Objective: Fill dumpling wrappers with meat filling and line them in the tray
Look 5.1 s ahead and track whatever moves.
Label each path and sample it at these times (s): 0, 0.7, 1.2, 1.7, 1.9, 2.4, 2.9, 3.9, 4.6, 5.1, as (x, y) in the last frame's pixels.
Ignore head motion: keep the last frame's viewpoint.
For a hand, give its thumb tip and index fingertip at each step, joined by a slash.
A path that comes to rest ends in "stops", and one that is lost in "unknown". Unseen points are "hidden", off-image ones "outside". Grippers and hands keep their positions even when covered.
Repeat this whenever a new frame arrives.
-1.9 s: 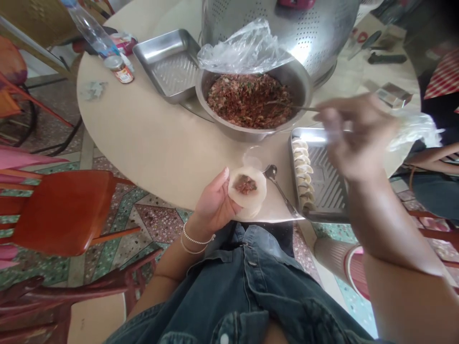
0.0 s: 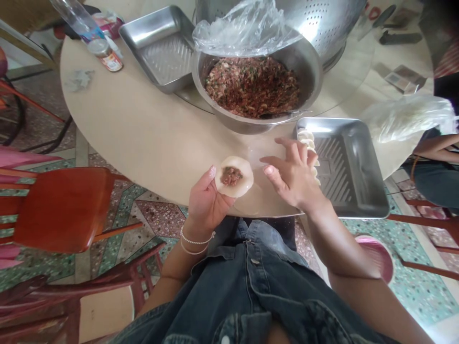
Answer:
round dumpling wrapper: (234, 177) (240, 181) (229, 181) (239, 180) (233, 180) (233, 178) (243, 182) (258, 187) (258, 177) (262, 187)
left hand: (216, 167)/(232, 161) (223, 167)/(248, 158) (207, 170)/(231, 162) (221, 168)/(248, 167) (210, 167)/(238, 162) (204, 164)/(237, 158) (212, 163)/(250, 159) (243, 177)/(266, 171) (237, 178)/(262, 159) (239, 181)/(275, 180)
right hand: (263, 172)/(259, 162) (255, 191)/(245, 167) (253, 161)/(259, 169) (238, 205)/(225, 179) (260, 168)/(252, 161) (239, 204)/(230, 173) (254, 223)/(243, 200) (263, 195)/(263, 188) (271, 179)/(273, 176) (269, 183)/(276, 171)

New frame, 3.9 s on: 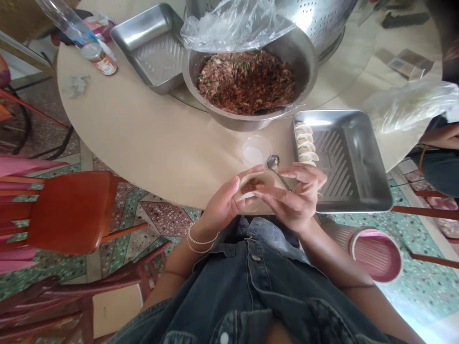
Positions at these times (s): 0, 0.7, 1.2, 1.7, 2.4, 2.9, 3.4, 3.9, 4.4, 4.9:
round dumpling wrapper: (253, 185) (253, 175) (257, 185) (252, 179) (261, 186) (263, 191) (253, 184) (254, 186) (246, 178) (261, 184)
left hand: (237, 175)/(260, 169) (230, 177)/(256, 157) (233, 180)/(269, 178) (262, 202)/(251, 161) (267, 200)/(267, 170) (264, 199)/(267, 177) (249, 179)/(255, 177) (260, 184)/(253, 176) (244, 169)/(250, 169) (257, 182)/(258, 170)
right hand: (260, 192)/(258, 186) (266, 176)/(268, 174) (264, 181)/(270, 169) (261, 179)/(260, 170) (256, 186)/(257, 166) (253, 198)/(247, 184) (257, 218)/(274, 155) (244, 217)/(259, 164) (239, 225)/(265, 168) (264, 198)/(262, 173)

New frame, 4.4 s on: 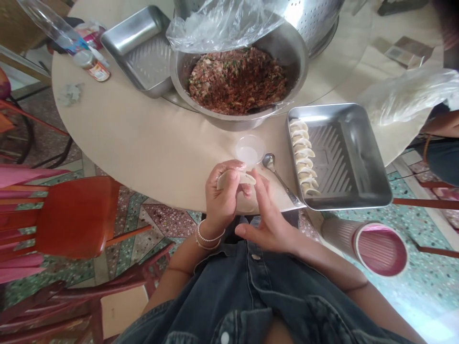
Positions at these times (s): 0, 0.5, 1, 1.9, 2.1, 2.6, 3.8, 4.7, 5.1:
round dumpling wrapper: (238, 179) (253, 185) (253, 189) (314, 195) (315, 196) (316, 195) (314, 199) stops
left hand: (235, 170)/(241, 170) (248, 182)/(250, 171) (249, 172)/(263, 172) (265, 186)/(271, 176) (261, 182)/(268, 173) (233, 177)/(237, 167) (236, 186)/(236, 174) stops
right hand: (233, 226)/(256, 169) (256, 198)/(252, 173) (260, 188)/(256, 177) (309, 191)/(307, 192) (311, 192)/(305, 193) (317, 195)/(310, 194) (307, 170)/(309, 155) (316, 117)/(312, 109) (315, 161)/(315, 144)

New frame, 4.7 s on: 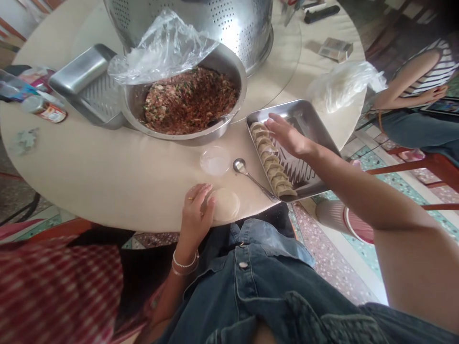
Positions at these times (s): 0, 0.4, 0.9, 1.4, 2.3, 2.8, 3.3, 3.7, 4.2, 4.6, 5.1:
metal filling spoon: (222, 119) (222, 119) (222, 119) (222, 119) (222, 119) (222, 119) (222, 119) (222, 119) (222, 119) (222, 121) (201, 100)
round dumpling wrapper: (225, 204) (225, 204) (225, 204) (224, 209) (226, 210) (224, 207) (221, 211) (217, 212) (204, 229) (192, 216) (182, 202)
left hand: (212, 199)/(211, 187) (213, 198)/(212, 186) (215, 200)/(215, 193) (218, 203)/(216, 194) (215, 202)/(217, 200) (214, 201)/(217, 202) (212, 213)/(215, 213) (210, 213)/(224, 225) (204, 224)/(207, 229) (198, 213)/(193, 217) (168, 199)/(172, 195)
right hand: (269, 120)/(267, 112) (278, 159)/(277, 143) (268, 184)/(269, 157) (224, 198)/(223, 194) (230, 200)/(226, 195) (229, 198)/(227, 195) (227, 203)/(225, 203) (221, 237)/(218, 235) (235, 209)/(227, 204) (223, 123)/(219, 112) (183, 85)/(194, 100)

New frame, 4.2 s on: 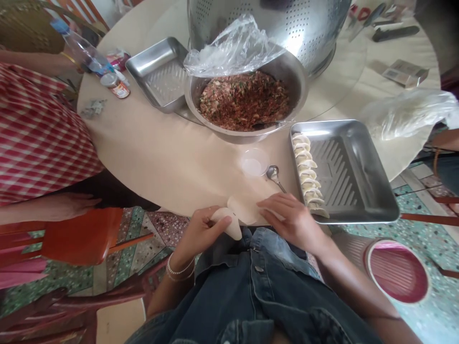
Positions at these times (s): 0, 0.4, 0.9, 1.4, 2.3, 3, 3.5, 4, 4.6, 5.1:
metal filling spoon: (273, 125) (274, 124) (261, 101) (253, 108) (275, 123) (271, 152) (251, 179) (246, 175) (236, 166) (271, 125)
round dumpling wrapper: (229, 223) (219, 207) (213, 192) (218, 182) (233, 153) (230, 154) (221, 175) (213, 191) (196, 186) (194, 189)
left hand: (231, 218)/(231, 223) (227, 206)/(220, 208) (203, 185)/(206, 183) (200, 180)/(208, 172) (212, 142)/(232, 136) (212, 146)/(229, 139) (205, 172)/(221, 161) (196, 188)/(206, 176) (180, 187)/(187, 172) (177, 189)/(182, 174)
right hand: (265, 212)/(258, 205) (280, 127)/(277, 115) (256, 84)/(257, 99) (265, 81)/(262, 106) (301, 118)/(286, 122) (292, 172)/(285, 164) (280, 200)/(273, 193) (270, 196)/(260, 188) (254, 191)/(242, 178) (271, 146)/(271, 123)

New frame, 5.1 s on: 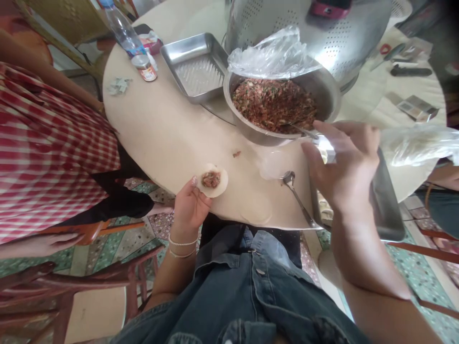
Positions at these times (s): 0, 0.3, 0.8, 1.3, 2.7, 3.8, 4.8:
round dumpling wrapper: (212, 181) (204, 179) (199, 184) (239, 192) (273, 189) (274, 188) (269, 188)
small bit of meat filling: (236, 154) (235, 152) (233, 149) (283, 112) hidden hidden hidden
left hand: (195, 178)/(202, 164) (187, 178)/(192, 161) (180, 184)/(185, 168) (222, 185)/(238, 180) (255, 176)/(277, 175) (254, 177)/(275, 174) (250, 174)/(273, 171)
right hand: (307, 149)/(312, 128) (231, 171)/(226, 162) (238, 155)/(230, 153) (298, 103)/(285, 108) (297, 183)/(295, 171) unknown

